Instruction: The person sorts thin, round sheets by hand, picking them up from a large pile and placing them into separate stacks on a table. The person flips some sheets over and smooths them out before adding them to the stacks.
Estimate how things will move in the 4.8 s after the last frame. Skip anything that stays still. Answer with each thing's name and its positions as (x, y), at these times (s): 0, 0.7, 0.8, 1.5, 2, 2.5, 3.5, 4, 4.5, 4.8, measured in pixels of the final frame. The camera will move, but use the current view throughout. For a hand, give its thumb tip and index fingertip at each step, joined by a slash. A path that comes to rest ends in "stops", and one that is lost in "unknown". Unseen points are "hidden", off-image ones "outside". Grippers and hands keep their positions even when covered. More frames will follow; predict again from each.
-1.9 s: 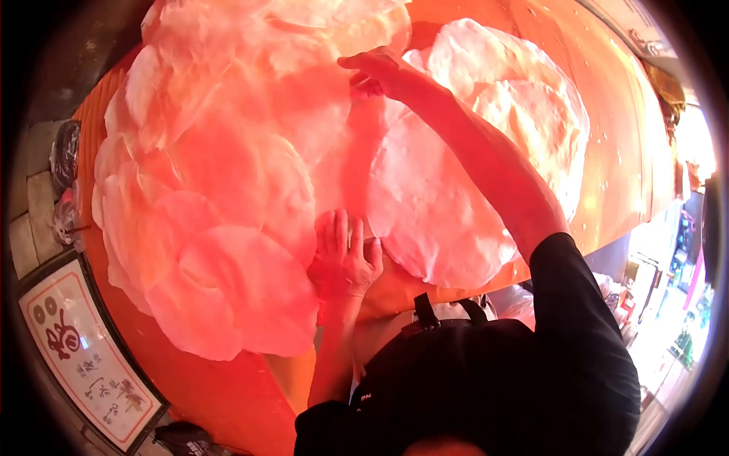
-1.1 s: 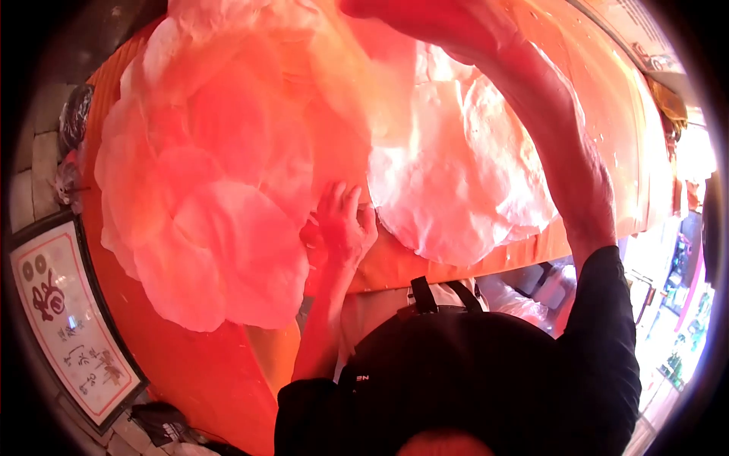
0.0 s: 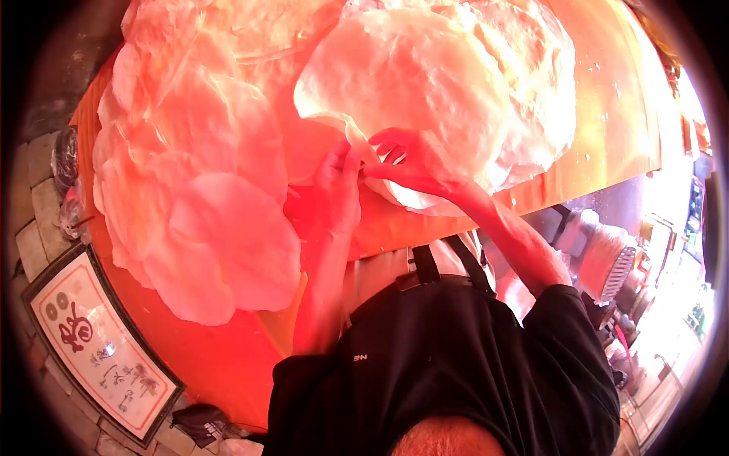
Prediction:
thin round sheet: (401, 93) (538, 88) (529, 78) hidden hidden hidden hidden hidden hidden hidden
thin round sheet: hidden (377, 120) (383, 119) (500, 75) (476, 85) (476, 85) hidden hidden hidden hidden
thin round sheet: hidden hidden hidden hidden (303, 121) (294, 113) (386, 105) (406, 103) (452, 76) (507, 82)
thin round sheet: hidden hidden hidden hidden hidden hidden hidden hidden (360, 160) (347, 139)
left hand: (354, 152)/(356, 141) (300, 179)/(305, 187) (297, 174)/(301, 183) (285, 98)/(295, 85) (304, 191)/(304, 182) (288, 166)/(288, 159) (219, 125)/(236, 78) (362, 189)/(370, 179) (329, 185)/(324, 169) (282, 184)/(293, 176)
right hand: (374, 165)/(377, 144) (585, 62)/(576, 59) (596, 73)/(601, 77) (553, 14)/outside (391, 133)/(386, 105) (298, 48)/(304, 25) (533, 25)/(494, 24) (403, 199)/(400, 157) (497, 100)/(492, 95) (580, 115)/(584, 114)

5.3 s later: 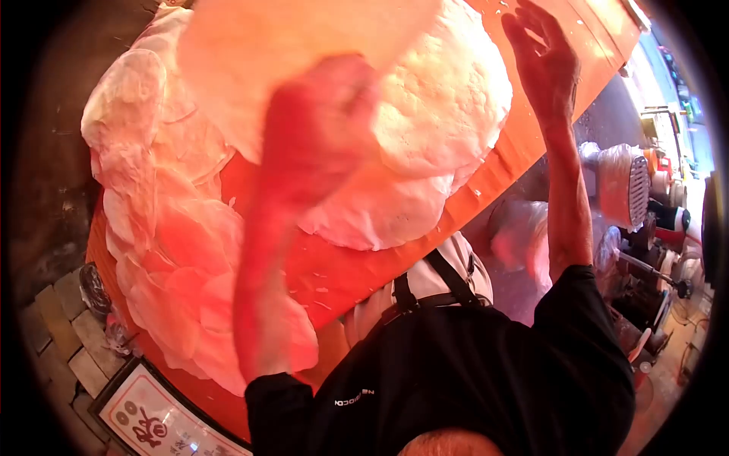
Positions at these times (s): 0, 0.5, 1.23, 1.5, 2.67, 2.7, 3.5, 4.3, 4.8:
thin round sheet: (290, 51) (406, 77) (359, 90) (359, 90) hidden hidden hidden hidden hidden
thin round sheet: hidden hidden (198, 121) (198, 121) (279, 151) (284, 149) (314, 146) (382, 16) (403, 76)
thin round sheet: hidden hidden hidden hidden hidden hidden hidden (320, 180) (299, 186)
left hand: (367, 82)/(369, 74) (323, 62)/(315, 61) (384, 168)/(383, 151) (247, 148)/(229, 135) (338, 240)/(360, 233) (328, 235)/(352, 225) (294, 222)/(307, 199) (296, 253)/(282, 228) (266, 261)/(284, 232)
right hand: (509, 18)/(522, 4) (415, 157)/(401, 126) (372, 127)/(367, 96) (375, 116)/(368, 83) (303, 145)/(301, 137) (307, 142)/(303, 134) (344, 210)/(331, 190) (474, 17)/(472, 14) (327, 264)/(323, 222)

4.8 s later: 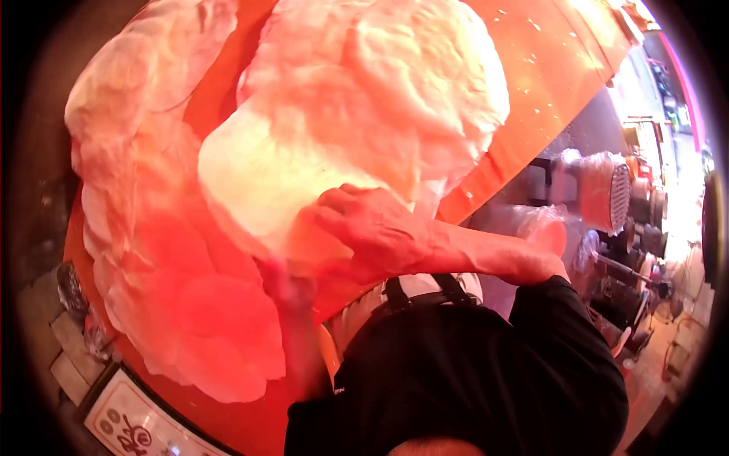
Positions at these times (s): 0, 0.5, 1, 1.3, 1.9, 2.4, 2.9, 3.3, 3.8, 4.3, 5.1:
thin round sheet: (290, 182) (328, 58) (364, 83) hidden hidden hidden hidden hidden hidden hidden hidden
thin round sheet: hidden (301, 209) (175, 263) (293, 67) (343, 103) (343, 103) (343, 103) (343, 103) hidden hidden hidden
thin round sheet: hidden hidden hidden hidden (181, 54) (166, 17) (294, 59) (320, 22) (320, 22) (320, 22) hidden
thin round sheet: hidden hidden hidden hidden hidden hidden hidden hidden (268, 93) (289, 122) (388, 99)
thin round sheet: hidden hidden hidden hidden (104, 73) (104, 73) (104, 73) (117, 80) (223, 91) (245, 126) (178, 125)
left hand: (256, 261)/(274, 231) (257, 279)/(255, 259) (94, 252)/(107, 217) (381, 116)/(373, 97) (220, 101)/(212, 90) (169, 40)/(166, 44) (213, 84)/(213, 73) (126, 118)/(123, 120) (286, 179)/(284, 164) (330, 196)/(316, 181) (88, 127)/(92, 118)
right hand: (328, 264)/(324, 220) outside (411, 68)/(423, 37) (441, 59)/(445, 49) (369, 84)/(374, 49) (371, 82)/(378, 48) (378, 84)/(384, 53) (381, 82)/(386, 54) (428, 84)/(424, 86) (357, 133)/(341, 149) (476, 84)/(465, 70)

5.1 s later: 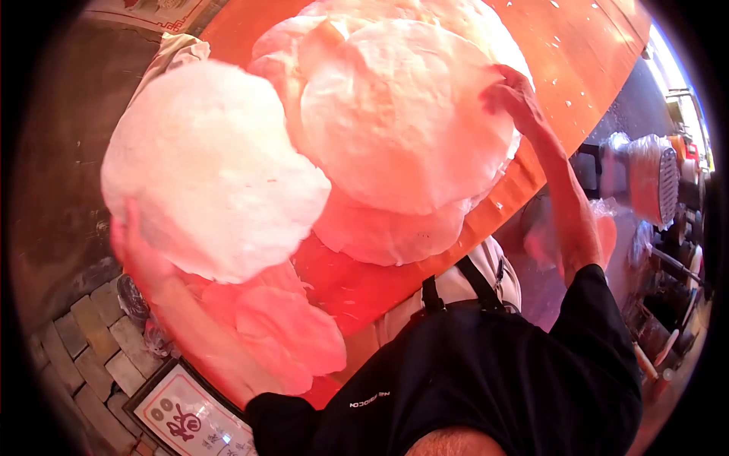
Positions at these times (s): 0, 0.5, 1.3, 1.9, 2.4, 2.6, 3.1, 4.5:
thin round sheet: (211, 171) (379, 111) stops
thin round sheet: hidden hidden (256, 286) (246, 319) (299, 303) (301, 298) (303, 296) (258, 279)
thin round sheet: hidden hidden (271, 354) (271, 354) (266, 353) (270, 354) (289, 346) (273, 315)
left hand: (129, 197)/(131, 187) (422, 123)/(406, 96) (328, 317)/(301, 312) (297, 366)/(280, 368) (285, 366)/(277, 361) (265, 376)/(264, 372) (264, 370)/(262, 358) (301, 338)/(282, 318)
right hand: (492, 87)/(480, 72) (496, 39)/(504, 12) (343, 246)/(338, 240) (294, 349)/(300, 349) (326, 271)/(332, 274) (331, 253)/(331, 264) (343, 258)/(336, 257) (306, 321)/(301, 318)

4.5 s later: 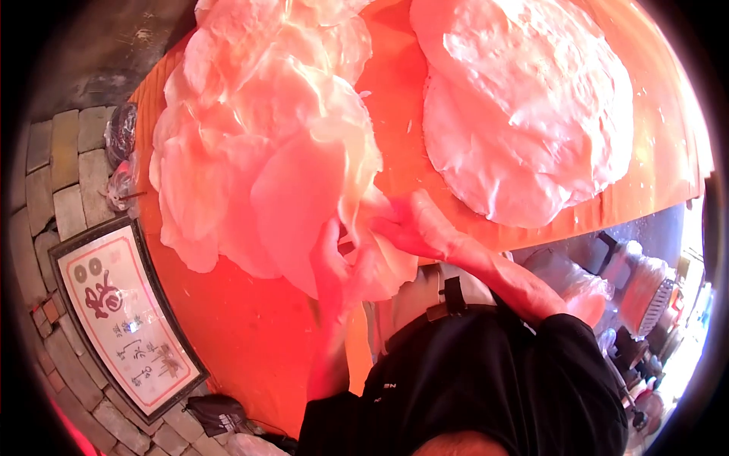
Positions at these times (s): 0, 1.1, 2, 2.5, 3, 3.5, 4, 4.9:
thin round sheet: (347, 142) (560, 116) (549, 118) (548, 128) (558, 115) hidden hidden hidden
thin round sheet: (308, 205) (461, 117) (442, 118) (425, 117) (312, 108) (520, 100) stops
thin round sheet: hidden hidden hidden hidden hidden (306, 132) (279, 150) (346, 144)
left hand: (371, 239)/(350, 204) (555, 192)/(550, 156) (529, 172)/(527, 156) (432, 128)/(433, 116) outside (417, 155)/(402, 130) (285, 214)/(273, 202) (257, 227)/(249, 207)
right hand: (383, 222)/(376, 216) (572, 143)/(544, 150) (558, 144)/(546, 135) (591, 139)/(587, 120) (630, 113)/(619, 96) (637, 114)/(642, 102) (341, 132)/(338, 132) (428, 151)/(409, 158)

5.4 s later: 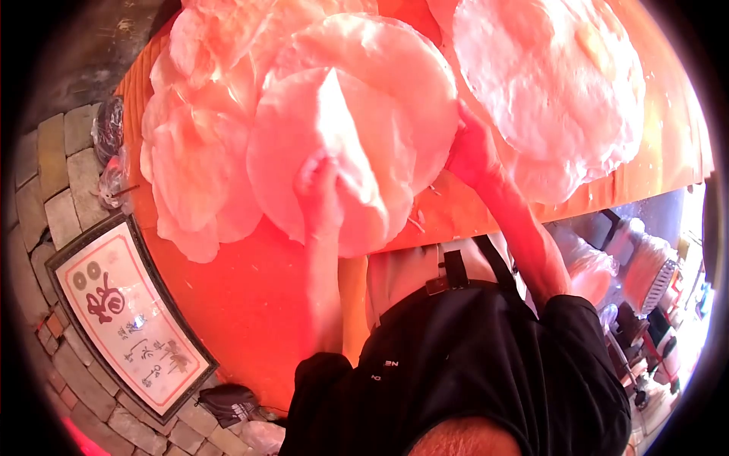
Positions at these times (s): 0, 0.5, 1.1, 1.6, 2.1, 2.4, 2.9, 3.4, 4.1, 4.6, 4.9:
thin round sheet: (382, 85) (381, 85) (395, 76) (357, 192) (309, 95) outside (555, 60) (555, 60) (555, 60) (555, 60) hidden
thin round sheet: (325, 162) (321, 158) (329, 134) (331, 91) hidden (636, 74) hidden hidden hidden hidden hidden
thin round sheet: hidden hidden hidden hidden hidden hidden hidden (324, 118) (307, 128) (287, 134) (350, 34)
thin round sheet: hidden hidden hidden hidden hidden hidden hidden (200, 146) (185, 170) (162, 190) (164, 205)
left hand: (330, 161)/(333, 153) (373, 163)/(373, 139) (414, 171)/(385, 143) (317, 192)/(307, 164) (217, 164)/(193, 115) unknown
right hand: (465, 99)/(423, 103) (454, 97)/(417, 106) (403, 124)/(402, 111) (424, 121)/(409, 102) unknown

